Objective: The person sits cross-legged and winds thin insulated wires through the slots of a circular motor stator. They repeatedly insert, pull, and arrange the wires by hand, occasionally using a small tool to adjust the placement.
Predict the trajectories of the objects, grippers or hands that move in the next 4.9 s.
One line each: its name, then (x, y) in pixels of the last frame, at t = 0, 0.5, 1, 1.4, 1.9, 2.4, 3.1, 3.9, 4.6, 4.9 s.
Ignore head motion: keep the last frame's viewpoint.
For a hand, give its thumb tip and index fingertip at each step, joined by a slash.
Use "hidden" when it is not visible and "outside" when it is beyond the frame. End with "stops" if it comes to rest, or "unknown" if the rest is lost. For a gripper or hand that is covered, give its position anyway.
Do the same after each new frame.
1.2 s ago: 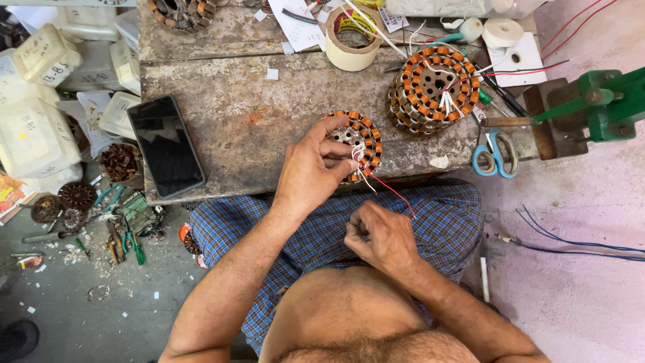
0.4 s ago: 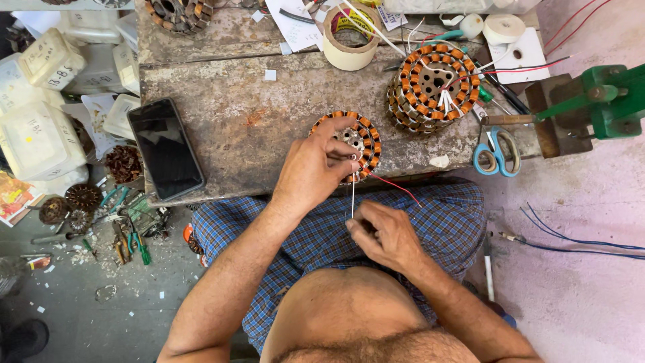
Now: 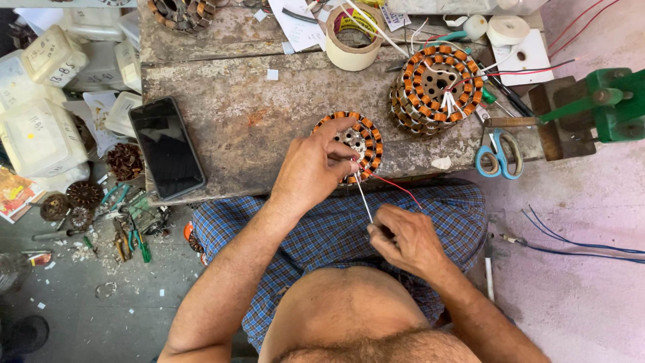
red and white lead wires: (365, 200) (367, 199) (364, 179) (351, 151) (363, 144) (384, 126) (372, 165) (357, 160) stops
left hand: (356, 168)/(352, 120) (355, 166)/(354, 125) (350, 157)/(353, 121) (342, 152)/(353, 125) (342, 151)/(350, 113) (354, 150)/(361, 119) (346, 159)/(365, 123) (353, 156)/(362, 121) (354, 166)/(338, 114) (349, 164)/(331, 110)
right hand: (372, 228)/(383, 231) (373, 229)/(384, 225) (348, 180)/(361, 154) (358, 159)/(356, 145) (367, 155)/(370, 146) (362, 188)/(364, 168) (375, 168)/(380, 151) (363, 166)/(364, 161) (364, 162)/(366, 153) (361, 160)/(366, 152)

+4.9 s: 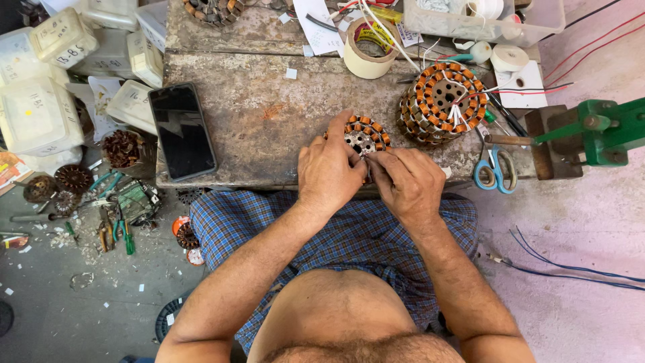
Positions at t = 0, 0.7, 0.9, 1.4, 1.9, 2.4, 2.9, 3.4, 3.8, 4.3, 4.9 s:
copper-wound motor stator: (361, 147) (364, 149) (366, 151) (366, 150) (364, 149) (367, 150) (365, 151) (358, 150) (347, 142) stops
red and white lead wires: (366, 157) (366, 140) (395, 136) (400, 130) (368, 123) (375, 130) (370, 137) (383, 118) stops
left hand: (356, 166)/(345, 112) (355, 159)/(352, 149) (369, 157)/(358, 149) (367, 154)/(361, 150) (370, 108)/(368, 103) (373, 103)/(379, 99) (379, 108)/(377, 107) (340, 91)/(352, 70) (285, 132)/(276, 106) (306, 175)/(302, 164) (273, 112)/(265, 85)
right hand: (370, 162)/(376, 154) (379, 141)/(377, 132) (365, 177)/(378, 164) (358, 191)/(366, 166) (360, 186)/(360, 163) (360, 185)/(363, 164) (359, 186)/(362, 164) (357, 196)/(372, 160) (360, 194)/(392, 134) (354, 184)/(373, 133) (355, 190)/(370, 156)

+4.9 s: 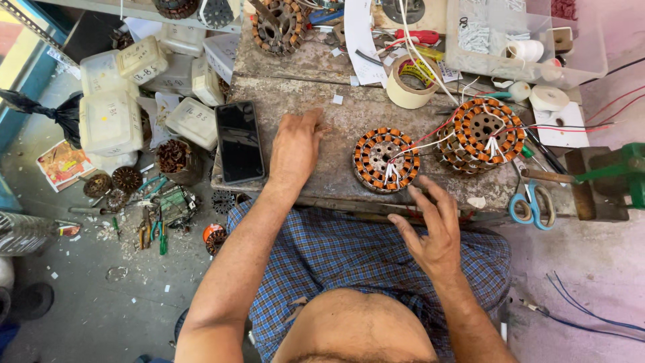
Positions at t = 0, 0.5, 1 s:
left hand: (321, 135)/(318, 111) (338, 224)/(337, 214) (327, 239)/(328, 232)
right hand: (390, 217)/(409, 186) (345, 124)/(318, 93) (356, 131)/(324, 115)

